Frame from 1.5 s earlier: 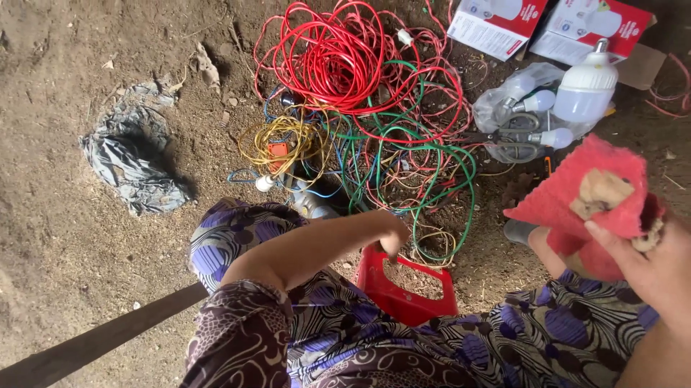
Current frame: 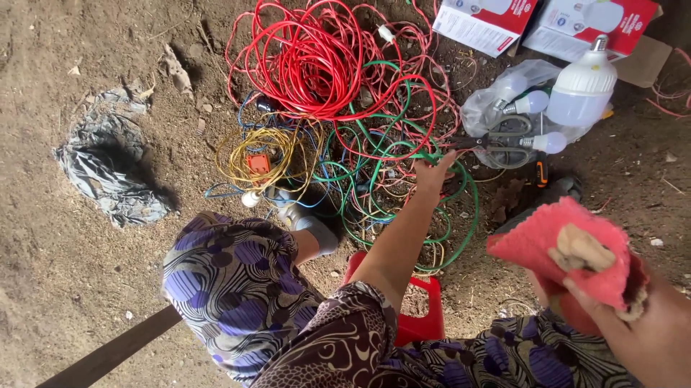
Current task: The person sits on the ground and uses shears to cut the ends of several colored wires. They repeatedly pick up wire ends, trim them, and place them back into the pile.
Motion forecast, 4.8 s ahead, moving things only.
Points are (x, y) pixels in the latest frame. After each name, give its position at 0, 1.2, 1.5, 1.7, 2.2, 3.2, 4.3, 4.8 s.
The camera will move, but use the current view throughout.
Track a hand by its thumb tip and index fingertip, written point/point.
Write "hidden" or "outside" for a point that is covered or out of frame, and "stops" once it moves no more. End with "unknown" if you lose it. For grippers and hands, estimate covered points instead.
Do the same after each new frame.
red cloth with beige pattern: (572, 259) (562, 265) (551, 230) (558, 217) (557, 197) (574, 229) (411, 341) (482, 273)
green wire: (408, 178) (410, 178) (409, 218) (382, 300) outside (228, 339) (341, 237) (359, 217)
left hand: (450, 152)/(423, 155) (470, 158)/(450, 155) (469, 183)/(462, 213) (461, 206)/(456, 239) outside (164, 256)/(181, 243) (299, 203)/(293, 204) (309, 202)/(312, 209)
right hand: (573, 292)/(590, 279) (559, 294)/(544, 301) (549, 286)/(577, 286) (551, 277)/(579, 291) (549, 270)/(589, 265) (676, 250)/(656, 218) outside/(392, 344) (466, 270)/(478, 238)

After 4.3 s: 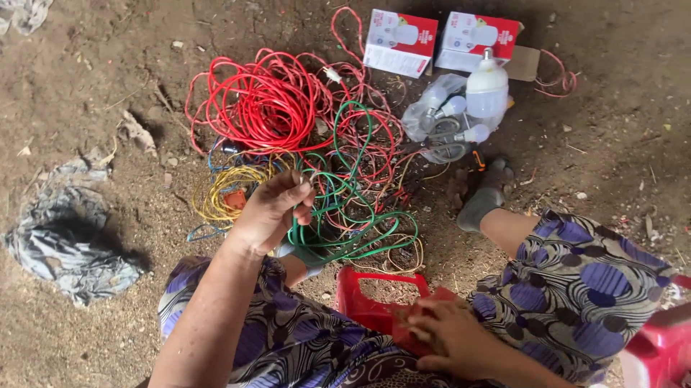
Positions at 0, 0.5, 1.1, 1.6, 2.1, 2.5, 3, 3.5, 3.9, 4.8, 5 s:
red cloth with beige pattern: (423, 321) (465, 241) (454, 115) (447, 124) (447, 124) (447, 124) (447, 124) (447, 124) (447, 124) (450, 106) (489, 71)
green wire: (348, 210) (344, 210) (337, 183) (316, 179) (319, 201) (317, 210) (326, 210) (330, 198) (331, 190) stops
dark blue wire: hidden hidden hidden (353, 154) (386, 172) (392, 166) (464, 215) (375, 220) (354, 215) (371, 173) (369, 179)
left hand: (307, 189)/(302, 191) (313, 191)/(316, 198) (268, 173)/(279, 182) (226, 171)/(238, 175) (208, 197)/(228, 193) (205, 191)/(217, 182) (229, 190)/(237, 180) (334, 214)/(350, 194) (364, 203)/(367, 196) (287, 158)/(306, 151) (293, 165)/(302, 157)
right hand: (421, 358)/(408, 318) (452, 228)/(453, 202) (412, 125)/(412, 112) (347, 140)/(353, 146) (401, 154)/(395, 156) (443, 128)/(430, 132) (568, 106)/(541, 113) (368, 241)/(362, 237) (355, 236)/(353, 229) (462, 92)/(464, 96) (510, 51)/(507, 37)

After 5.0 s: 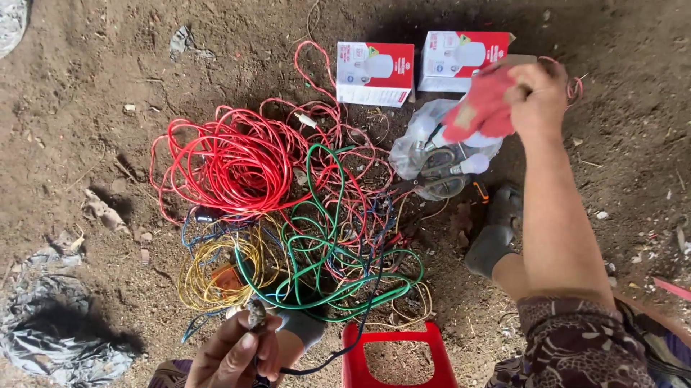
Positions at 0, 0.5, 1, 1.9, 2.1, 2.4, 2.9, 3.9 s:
red cloth with beige pattern: (486, 105) (432, 107) stops
dark blue wire: (354, 334) (361, 331) (359, 323) outside outside outside outside outside
shears with gray handles: (430, 179) (430, 179) (427, 176) (455, 195) outside outside outside outside
left hand: (250, 344)/(265, 316) (262, 328)/(284, 308) (262, 345)/(267, 320) outside outside outside outside outside
right hand: (510, 96)/(505, 81) (460, 132)/(464, 111) (435, 186)/(414, 161) (432, 238)/(438, 239) outside outside outside outside

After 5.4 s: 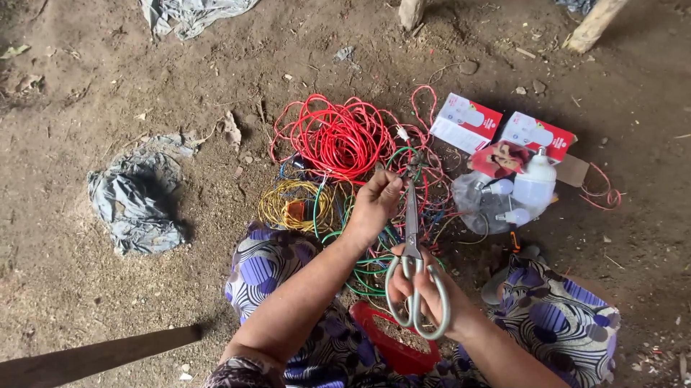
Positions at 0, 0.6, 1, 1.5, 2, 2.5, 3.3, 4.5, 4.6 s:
dark blue wire: (408, 189) (391, 195) (401, 193) (403, 199) (379, 209) (406, 202) (409, 210) (388, 196) (390, 195)
shears with gray handles: (412, 259) (403, 246) (412, 245) (425, 246) (419, 274) (434, 264) (434, 258) (449, 248) (448, 240)
left hand: (399, 183)/(398, 190) (387, 183)/(387, 195) (399, 198)/(398, 206) (400, 201)/(399, 211) (367, 173)/(359, 198) (403, 210)/(405, 205) (408, 212)/(405, 222) (391, 189)/(392, 201) (389, 192)/(395, 203)
right hand: (409, 276)/(392, 257) (434, 255)/(380, 245) (433, 252)/(393, 257) (441, 240)/(400, 252) (423, 274)/(401, 284) (447, 263)/(412, 271) (456, 246)/(412, 257) (421, 268)/(428, 242) (422, 256)/(430, 235)

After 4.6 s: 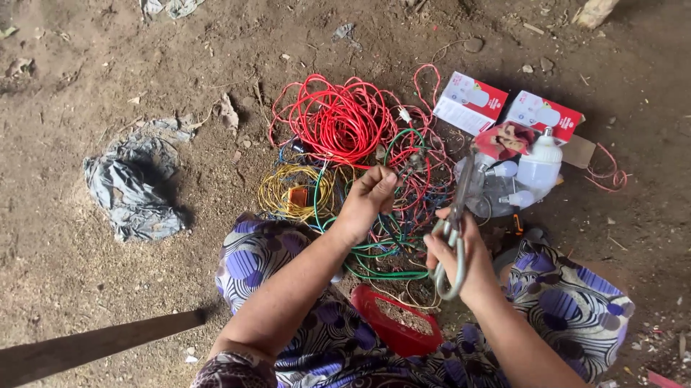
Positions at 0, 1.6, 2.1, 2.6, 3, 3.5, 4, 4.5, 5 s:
dark blue wire: (393, 178) (399, 196) (491, 309) (510, 351) (430, 207) (408, 224) (409, 204) (574, 232) (416, 218)
shears with gray handles: (453, 224) (639, 276) outside (665, 369) (631, 354) (461, 305) (452, 355) outside (477, 253)
left hand: (392, 175)/(398, 186) (393, 197)/(397, 211) (473, 316)/(487, 323) (467, 381)/outside (426, 212)/(418, 228) (428, 239)/(433, 233) (429, 211)/(432, 210) (600, 250)/(594, 239) (403, 225)/(418, 208)
right hand: (427, 241)/(434, 220) (621, 242)/(615, 228) outside outside outside/(588, 330) (507, 323)/(424, 294) (481, 375)/(413, 331) outside (429, 284)/(511, 222)

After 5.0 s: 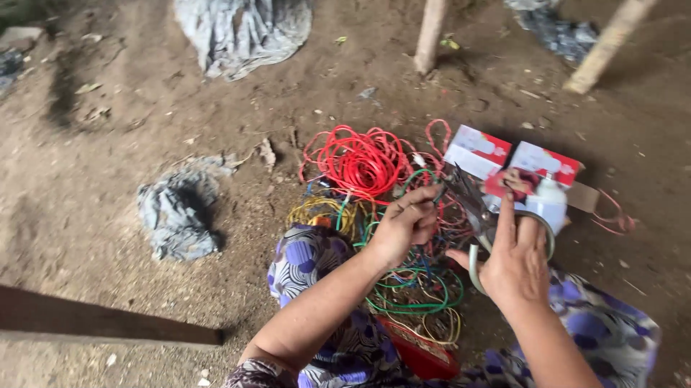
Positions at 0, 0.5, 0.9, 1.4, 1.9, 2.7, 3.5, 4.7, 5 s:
dark blue wire: (436, 199) (413, 181) (407, 172) (396, 181) (399, 184) (423, 204) (412, 195) (411, 193) (380, 173)
shears with gray handles: (486, 224) (452, 193) (439, 194) (490, 219) (600, 216) (440, 211) (447, 218) (460, 233) (481, 244)
left hand: (426, 205)/(438, 192) (405, 190)/(414, 174) (404, 180)/(410, 168) (396, 182)/(405, 175) (404, 180)/(399, 185) (419, 186)/(418, 192) (409, 187)/(407, 195) (411, 184)/(407, 193) (377, 157)/(380, 177)
right hand: (447, 256)/(509, 195) (430, 216)/(463, 161) (446, 191)/(449, 176) (475, 219)/(476, 210) (620, 197)/(606, 189) (448, 222)/(422, 210) (469, 232)/(434, 213) (441, 235)/(443, 225) (468, 246)/(465, 235)

